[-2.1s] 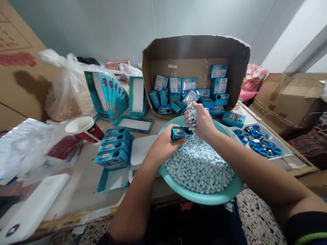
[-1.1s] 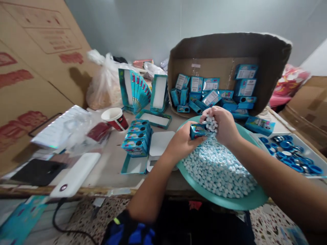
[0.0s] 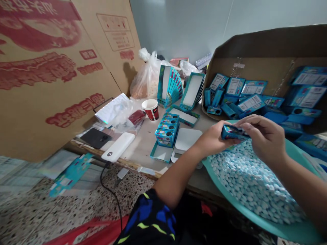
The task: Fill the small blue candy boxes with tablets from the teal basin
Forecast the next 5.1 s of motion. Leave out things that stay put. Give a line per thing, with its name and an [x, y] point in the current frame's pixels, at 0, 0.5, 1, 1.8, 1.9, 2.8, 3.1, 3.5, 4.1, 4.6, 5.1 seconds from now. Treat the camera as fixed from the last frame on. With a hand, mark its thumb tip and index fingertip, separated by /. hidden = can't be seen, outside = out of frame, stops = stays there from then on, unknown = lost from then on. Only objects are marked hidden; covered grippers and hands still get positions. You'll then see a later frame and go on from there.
small blue candy box: [235, 133] [235, 132] [232, 129] [205, 113] [199, 111] [190, 129] [190, 129] [190, 129] [200, 122] [207, 118] [208, 114]
left hand: [246, 142]/[236, 127] [244, 143]/[236, 125] [243, 137]/[232, 123] [212, 117]/[204, 102] [204, 115]/[197, 101] [188, 110]/[185, 115] [186, 111]/[185, 116] [190, 114]/[187, 119] [201, 126]/[204, 114] [207, 130]/[222, 127] [204, 129]/[223, 125]
right hand: [242, 124]/[240, 128] [237, 130]/[236, 127] [245, 128]/[240, 124] [220, 136]/[218, 135] [219, 139]/[218, 137] [218, 142]/[219, 143] stops

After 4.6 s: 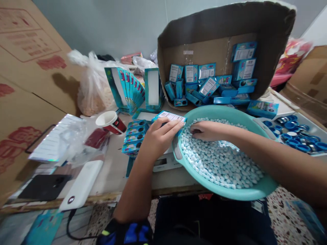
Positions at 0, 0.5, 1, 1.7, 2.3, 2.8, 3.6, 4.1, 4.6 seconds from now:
small blue candy box: [170, 120] [169, 116] [171, 119] [160, 136] [157, 137] [157, 137] [172, 125] [175, 123] [162, 133]
left hand: [174, 132]/[187, 125] [172, 132]/[186, 123] [173, 132]/[185, 126] [159, 138]/[159, 128] [140, 120]/[146, 119] [146, 124]/[149, 122] [166, 130]/[178, 123] [169, 129]/[172, 118] [163, 139]/[158, 127]

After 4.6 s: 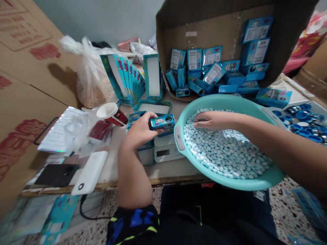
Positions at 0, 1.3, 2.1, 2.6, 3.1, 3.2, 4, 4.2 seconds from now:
small blue candy box: [162, 125] [161, 126] [168, 111] [168, 103] [167, 118] [164, 123] [163, 127] [163, 127]
left hand: [164, 131]/[159, 118] [148, 114]/[146, 106] [168, 123]/[181, 115] [171, 123]/[185, 118] [165, 125]/[164, 112] [162, 128]/[161, 116] [143, 111]/[144, 107] [148, 113]/[147, 106]
right hand: [193, 126]/[197, 129] [201, 129]/[199, 129] [201, 129]/[197, 130] stops

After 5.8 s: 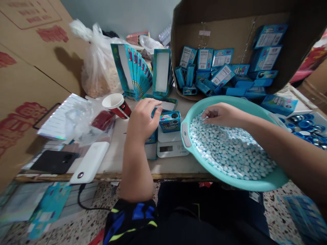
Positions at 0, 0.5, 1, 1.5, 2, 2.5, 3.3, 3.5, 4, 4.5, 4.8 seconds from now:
small blue candy box: [170, 121] [170, 121] [170, 121] [170, 121] [170, 121] [170, 119] [142, 145] [142, 142] stops
left hand: [161, 108]/[163, 105] [157, 106]/[158, 104] [158, 106]/[159, 105] [157, 105]/[157, 105] [156, 104]/[157, 103] [182, 115]/[176, 109] [153, 142]/[146, 135] [154, 141]/[151, 136] [151, 137]/[147, 130] [126, 144]/[120, 146] [166, 119]/[157, 113]
right hand: [204, 123]/[203, 121] [193, 116]/[195, 114] [175, 113]/[174, 114] [186, 109]/[181, 110] [203, 119]/[200, 119] unknown

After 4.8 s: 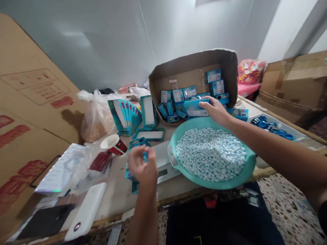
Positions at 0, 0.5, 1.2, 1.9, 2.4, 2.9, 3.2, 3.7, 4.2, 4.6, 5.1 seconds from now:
small blue candy box: [197, 108] [176, 125] [176, 125] [184, 131] [187, 130] [178, 129] [178, 127] [189, 127] [190, 126] [184, 124] [192, 130]
handful of white and blue tablets: hidden hidden hidden hidden hidden hidden hidden hidden [198, 142] [201, 129] [206, 111]
left hand: [154, 147]/[147, 145] [179, 122]/[170, 121] [173, 118]/[167, 115] [190, 127]/[183, 124] [192, 133]/[183, 117] [185, 126]/[168, 122] [182, 122]/[172, 120] [191, 132]/[187, 123] [192, 133]/[190, 123] [190, 128]/[183, 121] [196, 137]/[194, 127]
right hand: [199, 104]/[197, 104] [202, 145]/[204, 133] [189, 148]/[190, 130] [191, 149]/[191, 135] [187, 151]/[184, 124] [201, 127]/[200, 122] [192, 146]/[198, 136] [184, 149]/[184, 139] [192, 127]/[184, 136] [201, 119]/[196, 121] [207, 101]/[204, 101]

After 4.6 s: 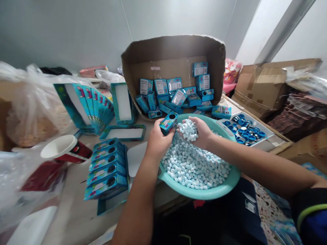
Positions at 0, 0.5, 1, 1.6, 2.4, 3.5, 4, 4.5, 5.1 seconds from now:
small blue candy box: [169, 123] [178, 131] [180, 134] [180, 132] [180, 133] [176, 131] [169, 126] stops
handful of white and blue tablets: [188, 130] [195, 110] [194, 115] [191, 116] [185, 123] hidden hidden hidden hidden
left hand: [175, 129]/[168, 120] [183, 139]/[180, 128] [184, 140]/[183, 130] [181, 136]/[181, 128] [178, 135]/[181, 128] [175, 131]/[178, 123] [170, 127]/[164, 121] [166, 124]/[158, 120] [169, 127]/[162, 121]
right hand: [188, 118]/[183, 120] [197, 97]/[193, 98] [195, 100]/[193, 105] [189, 100]/[186, 106] [181, 104]/[179, 111] [179, 123]/[174, 117] [177, 114]/[176, 118] [168, 151]/[174, 137] [173, 178]/[168, 143]

